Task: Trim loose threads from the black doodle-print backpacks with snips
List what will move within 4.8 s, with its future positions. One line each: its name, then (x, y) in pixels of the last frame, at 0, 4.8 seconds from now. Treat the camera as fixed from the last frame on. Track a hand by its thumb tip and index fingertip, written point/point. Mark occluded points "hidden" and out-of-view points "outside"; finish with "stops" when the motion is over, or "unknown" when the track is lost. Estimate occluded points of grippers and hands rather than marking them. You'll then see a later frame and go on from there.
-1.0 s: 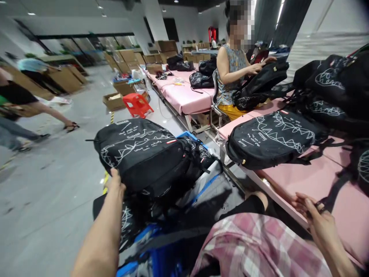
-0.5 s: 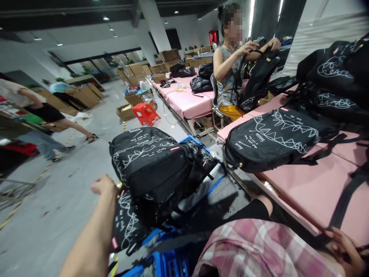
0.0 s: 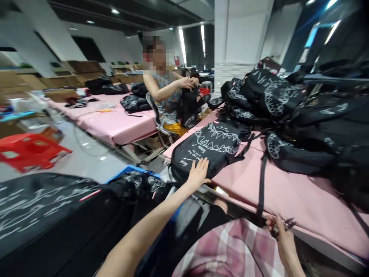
black doodle-print backpack: (206, 150) (203, 207)

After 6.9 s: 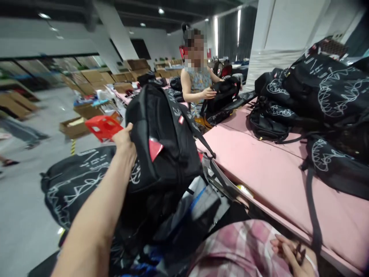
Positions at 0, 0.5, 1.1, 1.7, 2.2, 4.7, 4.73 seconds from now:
black doodle-print backpack: (339, 163) (339, 163) (339, 163) (359, 173) (308, 195) (261, 208) (260, 211)
small black thread snips: hidden hidden outside outside outside (364, 263) (357, 268)

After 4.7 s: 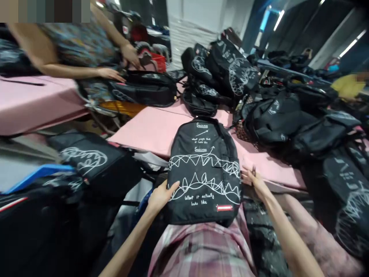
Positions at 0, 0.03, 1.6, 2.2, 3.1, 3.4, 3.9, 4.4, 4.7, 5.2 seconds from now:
black doodle-print backpack: (204, 172) (204, 175) (215, 170) (216, 166) (213, 167) (213, 168) (215, 168) (220, 169) (219, 168) (217, 169)
small black thread snips: (254, 172) (252, 176) (262, 210) (262, 213) (261, 217) (258, 214) (261, 214) (265, 207) (263, 203) (261, 204)
left hand: (178, 183)/(172, 181) (179, 185)/(172, 181) (248, 196)/(252, 194) (257, 199)/(253, 203) (257, 204)/(254, 205) (255, 201)/(253, 204) (258, 206)/(254, 210) (245, 213)/(247, 207) (245, 210)/(245, 211) (243, 212)/(241, 213)
right hand: (247, 170)/(242, 166) (247, 174)/(242, 171) (266, 210)/(262, 209) (265, 220)/(263, 214) (264, 222)/(261, 219) (260, 219)/(258, 217) (265, 219)/(262, 216) (265, 210)/(262, 205) (263, 208)/(258, 204) (263, 209)/(257, 205)

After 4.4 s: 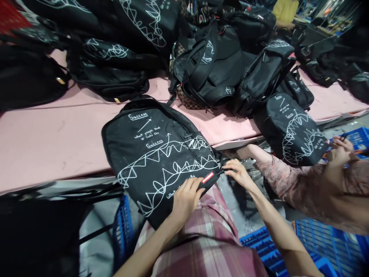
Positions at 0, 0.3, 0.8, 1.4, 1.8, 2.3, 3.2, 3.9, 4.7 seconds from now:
small black thread snips: (224, 169) (221, 167) (219, 169) (219, 170) (217, 172) (212, 176) (210, 179) (210, 180) (218, 170)
left hand: (202, 188)/(204, 181) (203, 185)/(204, 184) (202, 187)/(203, 187) (202, 186)/(203, 187) (202, 186)/(203, 187) (201, 187)/(201, 187) stops
right hand: (223, 173)/(221, 169) (221, 172)/(218, 169) (221, 173)/(217, 171) (222, 174)/(218, 171) (218, 176)/(214, 173) (212, 181)/(208, 178) (211, 183)/(207, 180) (210, 183)/(207, 182) (219, 173)/(217, 172)

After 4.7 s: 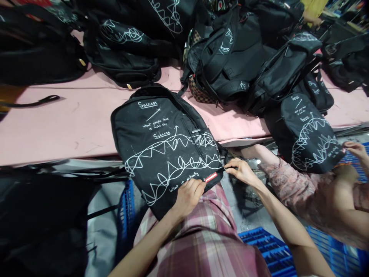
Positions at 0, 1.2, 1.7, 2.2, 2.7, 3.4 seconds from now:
small black thread snips: (225, 167) (217, 171) (217, 172) (213, 175) (220, 165) (217, 147)
right hand: (225, 170)/(224, 169) (214, 173)/(213, 172) (212, 175)/(212, 174) (210, 175)/(209, 176) (218, 170)/(217, 165) (217, 147)/(212, 147)

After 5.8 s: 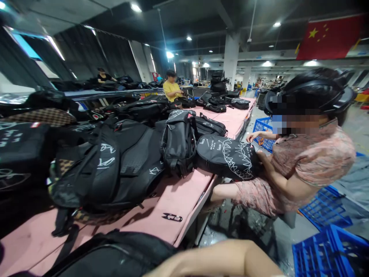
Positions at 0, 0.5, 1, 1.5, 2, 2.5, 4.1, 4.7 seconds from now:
small black thread snips: (172, 217) (184, 216) (199, 216) outside outside (204, 256) hidden (180, 248)

